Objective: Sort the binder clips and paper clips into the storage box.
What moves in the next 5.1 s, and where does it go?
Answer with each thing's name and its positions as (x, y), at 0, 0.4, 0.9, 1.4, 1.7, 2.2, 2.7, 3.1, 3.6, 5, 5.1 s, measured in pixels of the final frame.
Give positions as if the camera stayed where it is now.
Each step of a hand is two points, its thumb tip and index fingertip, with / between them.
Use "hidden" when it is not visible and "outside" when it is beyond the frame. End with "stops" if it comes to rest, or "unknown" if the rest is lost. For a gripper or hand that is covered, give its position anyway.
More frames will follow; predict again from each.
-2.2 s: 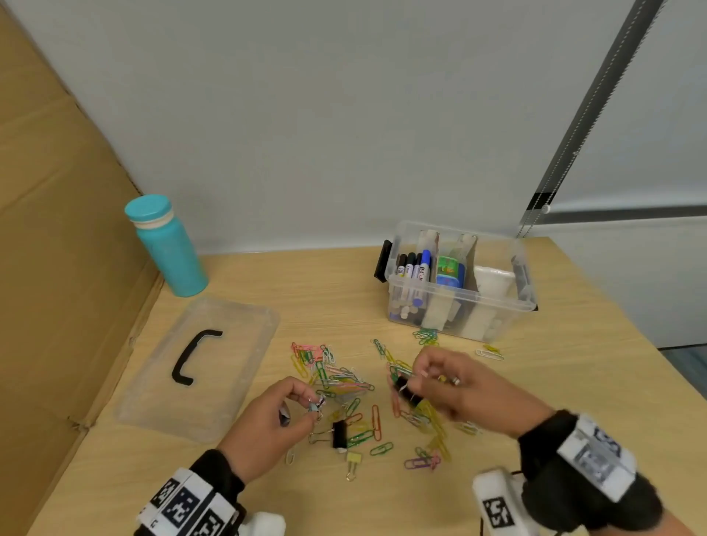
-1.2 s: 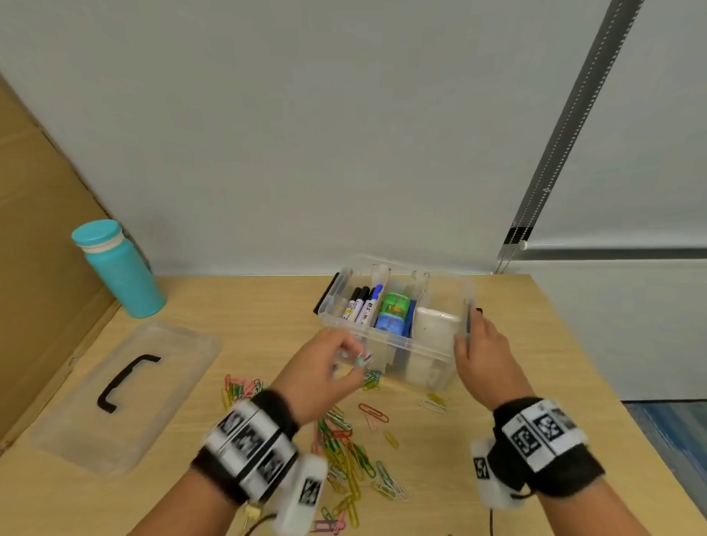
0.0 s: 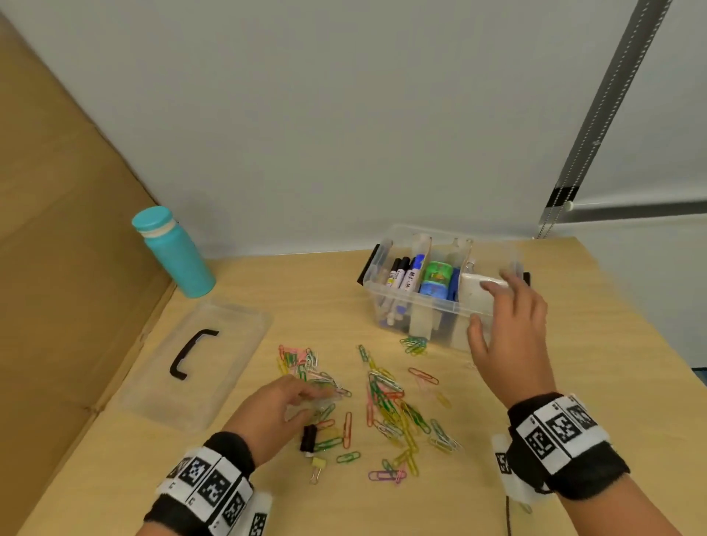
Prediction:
black binder clip: (308, 439) (309, 434) (269, 405) (238, 410) (258, 407) (288, 398) (323, 399) (483, 265) hidden hidden hidden
small yellow binder clip: (318, 465) (326, 463) (337, 459) hidden hidden hidden hidden hidden hidden hidden hidden
small pale pink binder clip: hidden hidden (311, 446) (311, 446) (302, 435) hidden hidden hidden hidden hidden hidden
left hand: (314, 407)/(325, 392) (311, 443)/(325, 418) (271, 413)/(270, 404) (237, 417)/(251, 408) (256, 414)/(270, 406) (286, 405)/(301, 398) (323, 405)/(332, 388) (482, 270)/(487, 260) (469, 278)/(488, 265) (307, 360)/(301, 331) (312, 361)/(305, 333)
right hand: (474, 317)/(485, 285) (321, 481)/(303, 455) (338, 462)/(337, 459) (313, 452)/(308, 434) (305, 441)/(302, 430) (478, 256)/(473, 257) (503, 257)/(493, 243) (503, 302)/(509, 273) (502, 300)/(512, 272) (453, 383)/(472, 357) (447, 383)/(473, 357)

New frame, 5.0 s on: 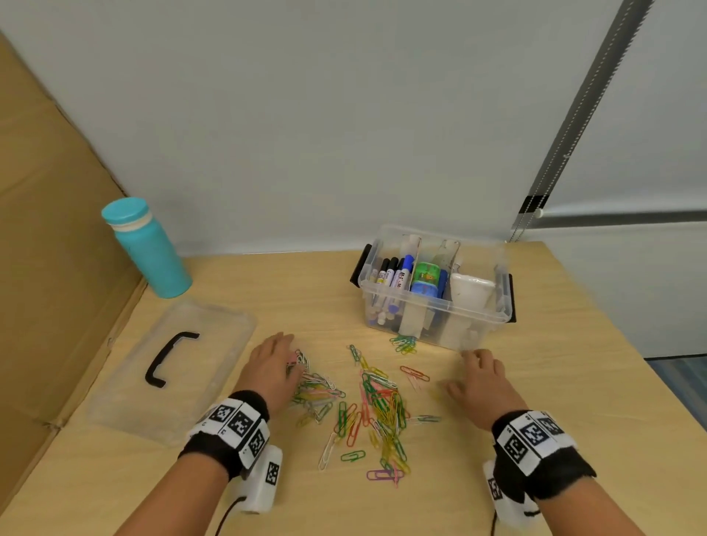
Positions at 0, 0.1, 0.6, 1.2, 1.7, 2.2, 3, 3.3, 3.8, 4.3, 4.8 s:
clear plastic storage box: (434, 287) (434, 287) (434, 287) (434, 287) (434, 287) (434, 287) (434, 287) (434, 287) (434, 287) (434, 287) (411, 286)
pile of colored paper clips: (370, 409) (370, 409) (372, 412) (363, 418) (367, 416) (353, 418) (365, 431) stops
bunch of green and yellow paper clips: hidden hidden hidden hidden hidden hidden (401, 384) (465, 297) (474, 293) hidden hidden
bunch of mostly pink paper clips: hidden hidden hidden hidden hidden hidden (337, 380) (338, 380) (333, 386) (326, 389) (318, 386)
left hand: (300, 361)/(292, 332) (304, 363)/(295, 334) (327, 397)/(340, 367) (321, 388)/(324, 355) (339, 391)/(342, 365) (334, 415)/(333, 385) (336, 387)/(344, 379) (335, 387)/(342, 378) (331, 394)/(341, 385) (323, 399)/(336, 392) (315, 398)/(326, 392)
right hand: (444, 380)/(460, 354) (439, 379)/(461, 354) (387, 365)/(397, 334) (376, 379)/(391, 344) (390, 433)/(403, 375) (365, 404)/(362, 385) (408, 382)/(393, 367) (468, 307)/(459, 285) (481, 293)/(468, 285) (484, 281)/(465, 279) (468, 291)/(471, 273)

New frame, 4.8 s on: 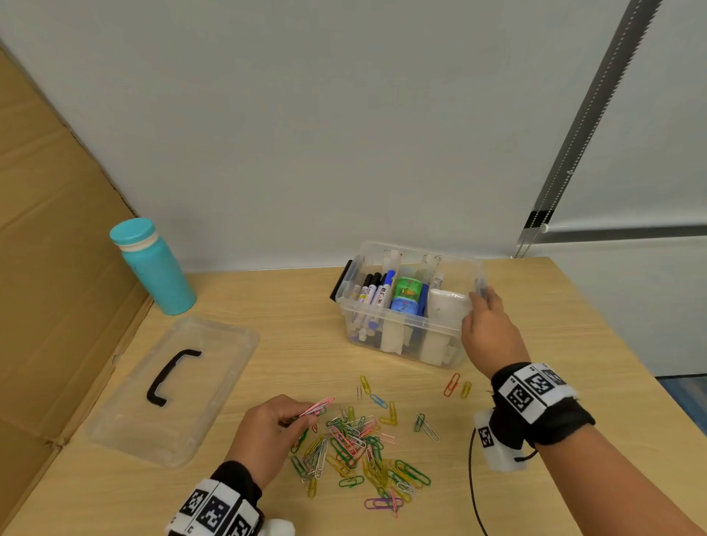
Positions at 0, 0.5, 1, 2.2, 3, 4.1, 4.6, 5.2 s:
clear plastic storage box: (412, 305) (351, 319) stops
pile of colored paper clips: (357, 454) (357, 454) (357, 454) (376, 460) (365, 454) (365, 460) stops
bunch of mostly pink paper clips: (316, 408) (340, 389) (423, 316) hidden hidden hidden hidden hidden
bunch of multicolored paper clips: hidden hidden hidden hidden (348, 442) (325, 425) (379, 324) (400, 318)
left hand: (313, 420)/(323, 414) (337, 400)/(348, 392) (406, 317)/(403, 321) (336, 418)/(369, 379) (344, 439)/(352, 427) (328, 434)/(337, 413) (379, 337)/(382, 316) (406, 321)/(409, 316)
right hand: (470, 311)/(473, 292) (416, 316)/(415, 289) (482, 382)/(482, 350) (395, 454)/(394, 405) (389, 440)/(377, 428) (397, 320)/(376, 316) (428, 351)/(421, 320) (431, 350)/(420, 318)

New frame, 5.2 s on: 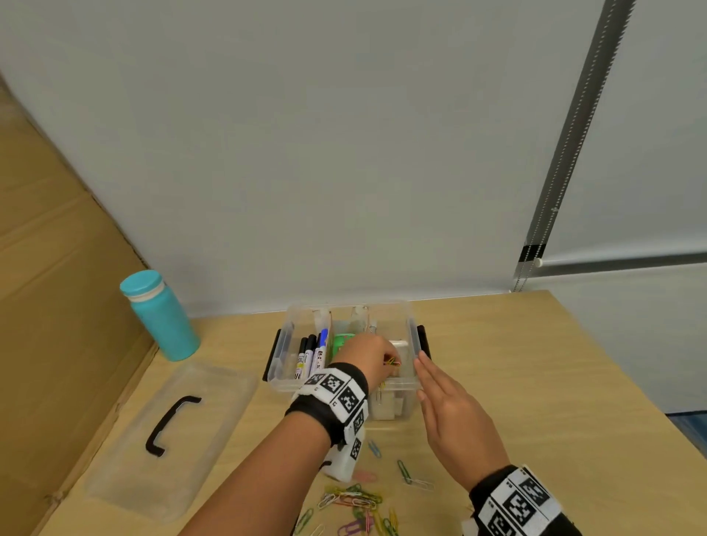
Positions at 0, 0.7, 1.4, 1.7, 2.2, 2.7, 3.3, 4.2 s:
pile of colored paper clips: (357, 508) (357, 508) (327, 505) (317, 502) outside stops
bunch of purple and mixed paper clips: hidden hidden hidden (354, 501) (383, 488) (394, 343) hidden hidden
small bunch of mixed paper clips: hidden hidden hidden hidden (352, 494) (331, 483) (387, 352) hidden
left hand: (398, 363)/(402, 358) (332, 411)/(345, 402) (326, 514)/(327, 489) (342, 535)/(347, 472) (334, 486)/(335, 479) (356, 497)/(340, 486) (389, 352)/(387, 353) outside/(298, 506)
right hand: (421, 394)/(411, 360) (416, 414)/(428, 382) (346, 531)/(354, 487) (360, 498)/(353, 482) (384, 500)/(379, 506) (394, 348)/(390, 347) (441, 408)/(428, 404) outside/(379, 515)

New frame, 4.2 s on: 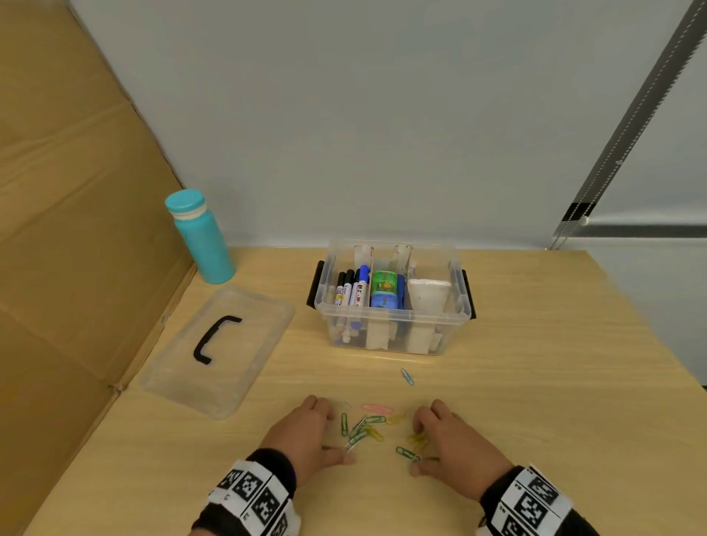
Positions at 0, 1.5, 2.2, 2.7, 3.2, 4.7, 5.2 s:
small bunch of green and pink paper clips: hidden (327, 403) (355, 409) (374, 414) hidden (351, 392) (311, 394)
small bunch of mostly yellow paper clips: hidden (383, 534) (434, 449) (397, 433) (428, 417) hidden (426, 423)
left hand: (358, 460)/(338, 416) (328, 400)/(335, 397) (375, 421)/(380, 388) (378, 410)/(377, 403) (370, 395)/(369, 401) (366, 392)/(359, 403) (321, 364)/(322, 384)
right hand: (408, 471)/(413, 431) outside/(376, 507) (424, 423)/(419, 439) (397, 430)/(400, 420) (430, 411)/(425, 413) (413, 424)/(413, 421) (421, 410)/(419, 417)

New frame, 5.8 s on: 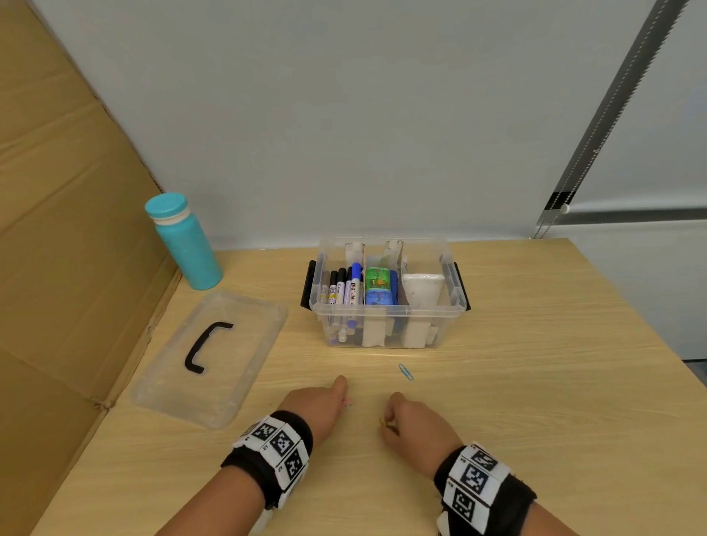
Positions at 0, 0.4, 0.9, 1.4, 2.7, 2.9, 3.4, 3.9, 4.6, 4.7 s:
small bunch of green and pink paper clips: (310, 393) (310, 390) (309, 387) (288, 392) (306, 407) (340, 394) hidden hidden hidden hidden
left hand: (343, 407)/(337, 396) (346, 407)/(332, 401) (323, 385)/(318, 397) (302, 390)/(297, 403) (321, 401)/(313, 417) (355, 391)/(349, 403) (432, 281)/(426, 276) (428, 296)/(423, 301) (260, 386)/(232, 345) (229, 404)/(190, 372)
right hand: (379, 425)/(388, 418) (382, 430)/(392, 432) (424, 361)/(409, 366) (401, 368)/(403, 366) (443, 275)/(435, 274) (455, 298)/(452, 274) (458, 302)/(450, 280) (457, 301)/(449, 280) (455, 302)/(455, 276) (428, 310)/(425, 282)

